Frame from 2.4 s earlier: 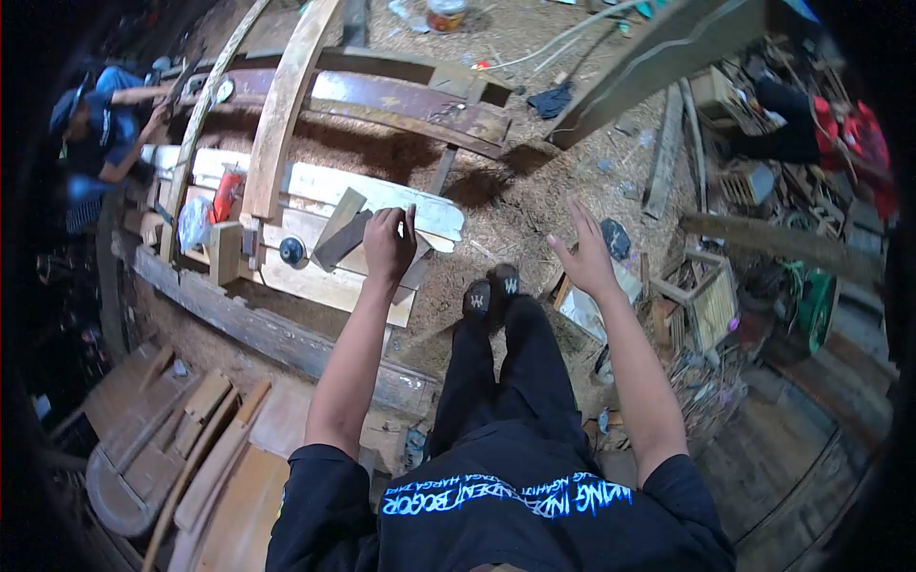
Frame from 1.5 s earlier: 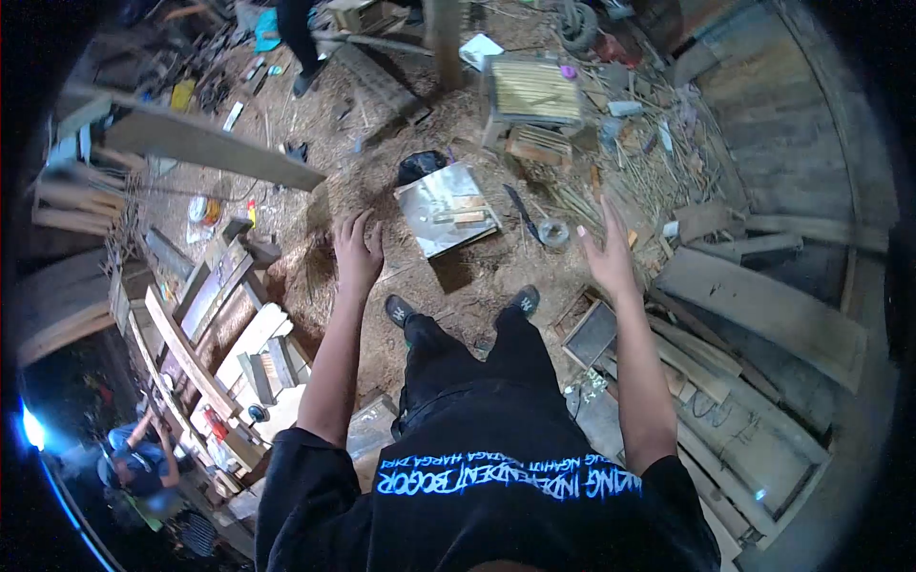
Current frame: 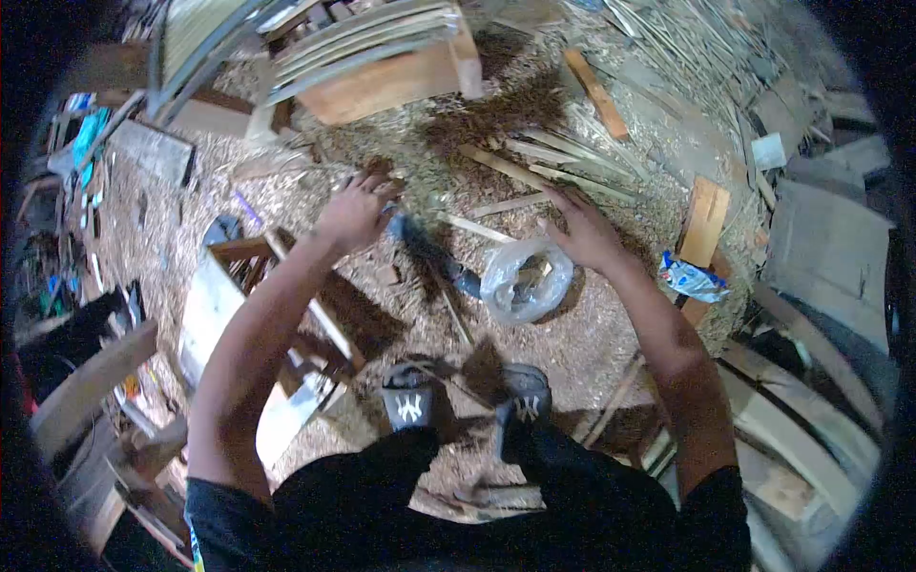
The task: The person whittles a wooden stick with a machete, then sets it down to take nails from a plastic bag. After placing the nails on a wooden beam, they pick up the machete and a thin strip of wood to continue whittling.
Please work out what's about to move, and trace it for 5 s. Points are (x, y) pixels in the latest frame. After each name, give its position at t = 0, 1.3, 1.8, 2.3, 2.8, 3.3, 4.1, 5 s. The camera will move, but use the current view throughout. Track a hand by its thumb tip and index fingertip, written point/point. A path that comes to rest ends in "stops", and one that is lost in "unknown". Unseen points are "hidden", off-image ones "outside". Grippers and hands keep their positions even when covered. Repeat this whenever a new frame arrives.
clear plastic bag of nails: (525, 280) (518, 255) (531, 163) (533, 144) stops
thin flat wooden strip: (278, 333) (278, 333) (278, 333) (278, 333) (278, 333) (278, 333) (255, 304) (227, 301)
left hand: (391, 209)/(394, 185) (483, 239)/(495, 216) (501, 181)/(486, 140) (429, 215)/(419, 161) (390, 230)/(386, 182) (274, 264)/(269, 230) (214, 341)/(212, 320) (205, 355)/(203, 337)
right hand: (544, 219)/(545, 179) (584, 254)/(584, 244) (595, 199)/(604, 186) (501, 291)/(505, 265) (486, 289)/(489, 266) (465, 277)/(462, 255) (422, 260)/(420, 244) (424, 250)/(424, 237)

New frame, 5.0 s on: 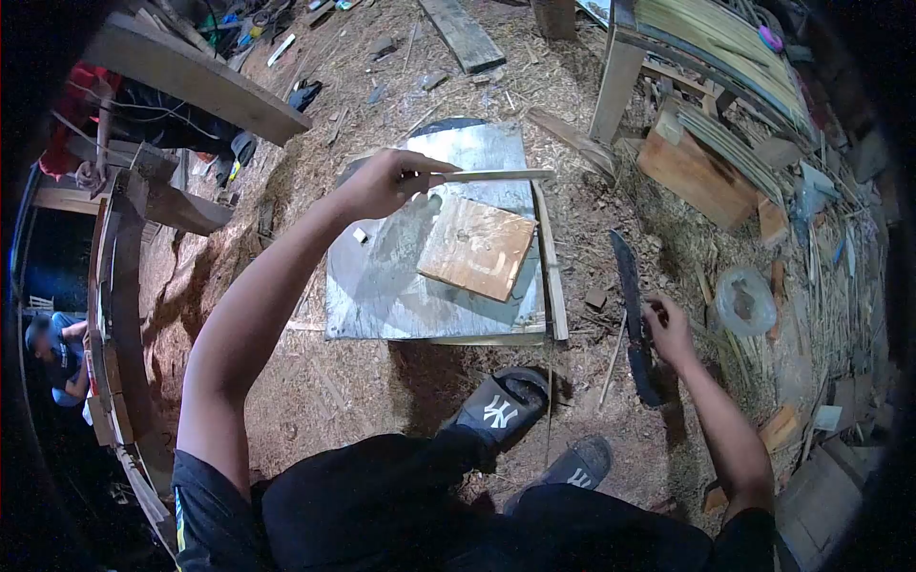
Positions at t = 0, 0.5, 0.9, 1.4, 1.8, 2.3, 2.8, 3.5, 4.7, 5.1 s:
black-handled machete: (633, 312) (633, 312) (633, 312) (633, 312) (633, 315) (616, 247) (484, 242) (464, 224) (498, 234) (475, 238)
thin flat wooden strip: (484, 176) (508, 197) (442, 182) (388, 196) (411, 215) (434, 230) (432, 263) (448, 265) stops
left hand: (437, 182)/(453, 169) (450, 185)/(459, 172) (336, 151)/(357, 144) (293, 147)/(315, 154) (297, 125)/(341, 155) (231, 235)/(343, 283) (237, 319)/(361, 346) (272, 321)/(366, 348) (272, 308)/(356, 344) (283, 320)/(375, 349)
right hand: (648, 305)/(650, 296) (565, 198)/(558, 198) (534, 202)/(532, 201) (614, 262)/(618, 263) (631, 362)/(651, 342) (635, 307)/(628, 337) (544, 306)/(558, 322) (550, 308)/(564, 307) (552, 297)/(568, 318) (540, 306)/(557, 323)

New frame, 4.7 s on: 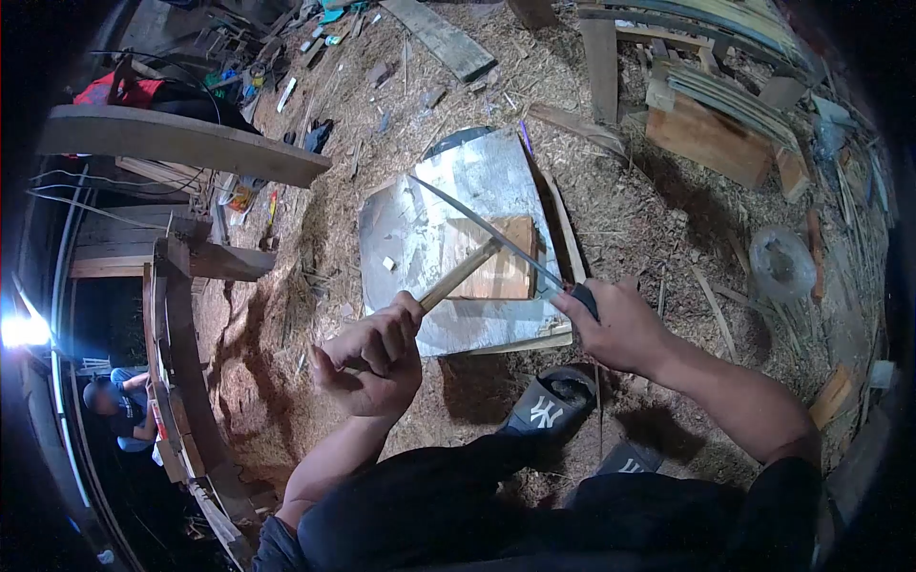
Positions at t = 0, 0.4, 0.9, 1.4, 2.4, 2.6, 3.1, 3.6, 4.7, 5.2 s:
black-handled machete: (508, 245) (486, 253) (499, 247) (501, 244) (505, 248) (510, 249) (482, 282) (487, 274) (518, 250) (566, 221)
thin flat wooden strip: (434, 296) (433, 297) (435, 301) (438, 299) (444, 299) (444, 302) (448, 307) (461, 315) (468, 318) (405, 257)
left hand: (296, 354)/(375, 371) (305, 363)/(390, 374) (324, 366)/(390, 377) (336, 362)/(389, 373) (346, 368)/(392, 373) (356, 371)/(396, 377) (392, 389)/(400, 385) (438, 422)/(426, 395) (449, 431)/(438, 403) (291, 295)/(354, 318)
right hand: (562, 300)/(585, 317) (550, 311)/(574, 323) (550, 297)/(582, 320) (560, 294)/(583, 317) (568, 301)/(597, 322) (570, 301)/(603, 323) (556, 333)/(595, 342) (560, 325)/(603, 335) (576, 302)/(617, 312) (612, 286)/(635, 299)

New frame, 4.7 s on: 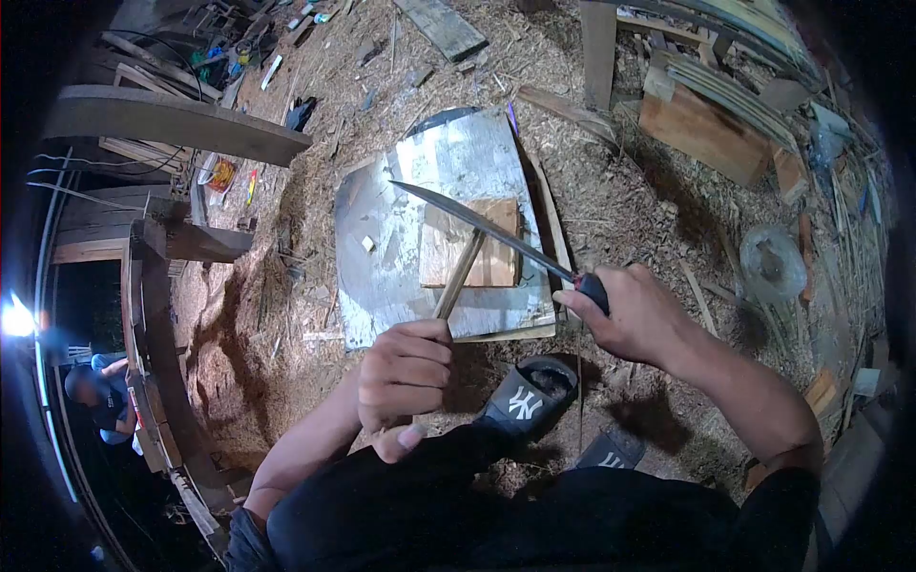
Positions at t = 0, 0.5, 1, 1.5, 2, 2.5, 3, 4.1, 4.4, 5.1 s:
black-handled machete: (501, 235) (554, 206) (674, 274) (694, 325) (702, 336) stops
thin flat wooden strip: (445, 306) (376, 239) (504, 135) (667, 145) (740, 201) (763, 264) stops
left hand: (423, 430)/(411, 398) (252, 280)/(321, 305) (355, 120)/(386, 163) (524, 83)/(560, 106) (595, 83)/(668, 119) (688, 146)/(708, 179) (685, 158)/(691, 171) (681, 160)/(694, 176) (676, 160)/(690, 174) (673, 162)/(687, 176)
right hand: (562, 292)/(604, 304) (600, 277)/(623, 291) (696, 335)/(708, 341) (731, 344)/(731, 337) (812, 271)/(792, 264) (806, 315)/(791, 311) (818, 315)/(804, 316) (817, 324)/(806, 316) stops

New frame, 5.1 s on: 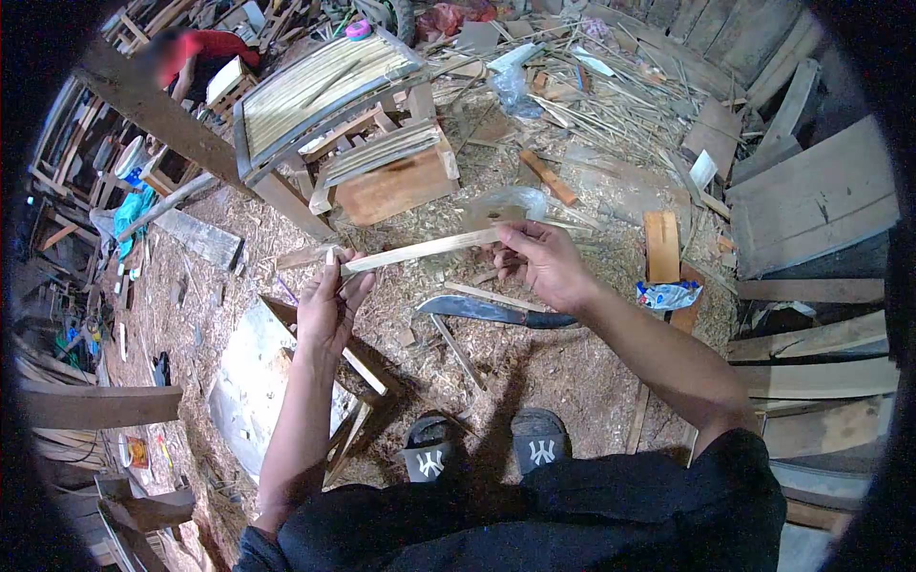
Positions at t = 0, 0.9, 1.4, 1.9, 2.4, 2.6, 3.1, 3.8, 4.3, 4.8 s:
thin flat wooden strip: (425, 249) (431, 254) (432, 253) (436, 252) (434, 249) (433, 250) (436, 249) (436, 253) (442, 257) (478, 274)
left hand: (325, 256)/(346, 252) (339, 258)/(357, 261) (337, 262)/(350, 271) (343, 258)/(357, 262) (339, 258)/(355, 256) (336, 258)/(352, 259) (339, 260)/(354, 261) (342, 264)/(352, 261) (353, 267)/(361, 265) (420, 271)/(421, 270)
right hand: (503, 229)/(493, 235) (516, 224)/(505, 227) (514, 230)/(507, 230) (520, 226)/(512, 233) (518, 227)/(510, 229) (519, 226)/(510, 231) (520, 226)/(515, 235) (520, 230)/(513, 232) (525, 230)/(519, 234) (543, 271)/(543, 269)

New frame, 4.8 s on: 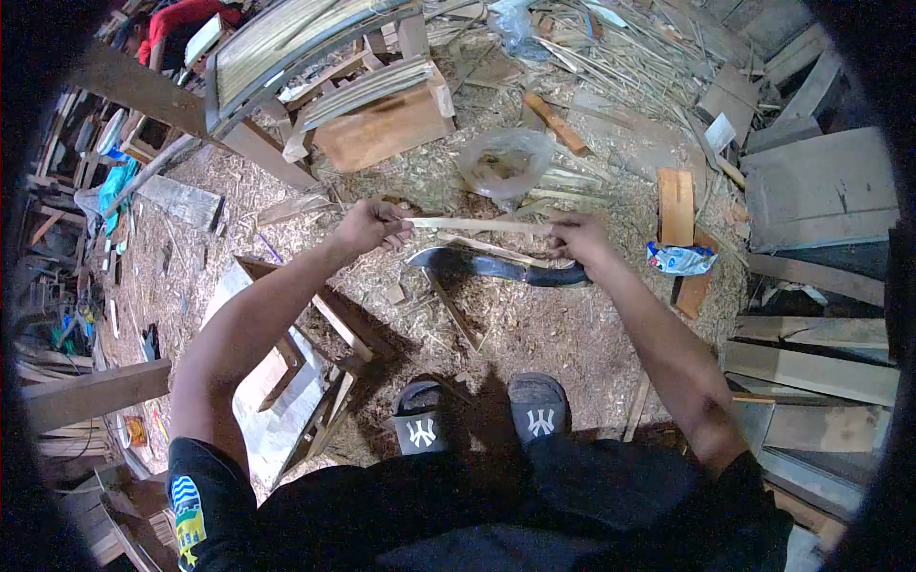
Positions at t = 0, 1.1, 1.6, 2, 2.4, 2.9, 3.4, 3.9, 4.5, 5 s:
thin flat wooden strip: (475, 225) (482, 241) (496, 227) stops
thin flat wooden strip: (454, 309) (454, 309) (454, 309) (454, 309) (462, 302) (466, 275) (466, 265) (457, 235) (456, 236) (450, 238)
left hand: (409, 221)/(410, 220) (439, 236)/(447, 222) (428, 221)/(429, 208) (369, 226)/(368, 226) (359, 237)/(357, 237) (394, 234)/(400, 234) (390, 225)/(392, 230) (383, 194)/(392, 208) (386, 190)/(397, 201) (420, 199)/(422, 205)
right hand: (548, 223)/(548, 220) (530, 246)/(534, 239) (548, 217)/(552, 209) (464, 328)/(478, 320) (480, 313)/(489, 327) (513, 294)/(497, 294) (525, 286)/(507, 277) (530, 260)/(522, 268) (525, 269)/(516, 265) (492, 290)/(487, 293)

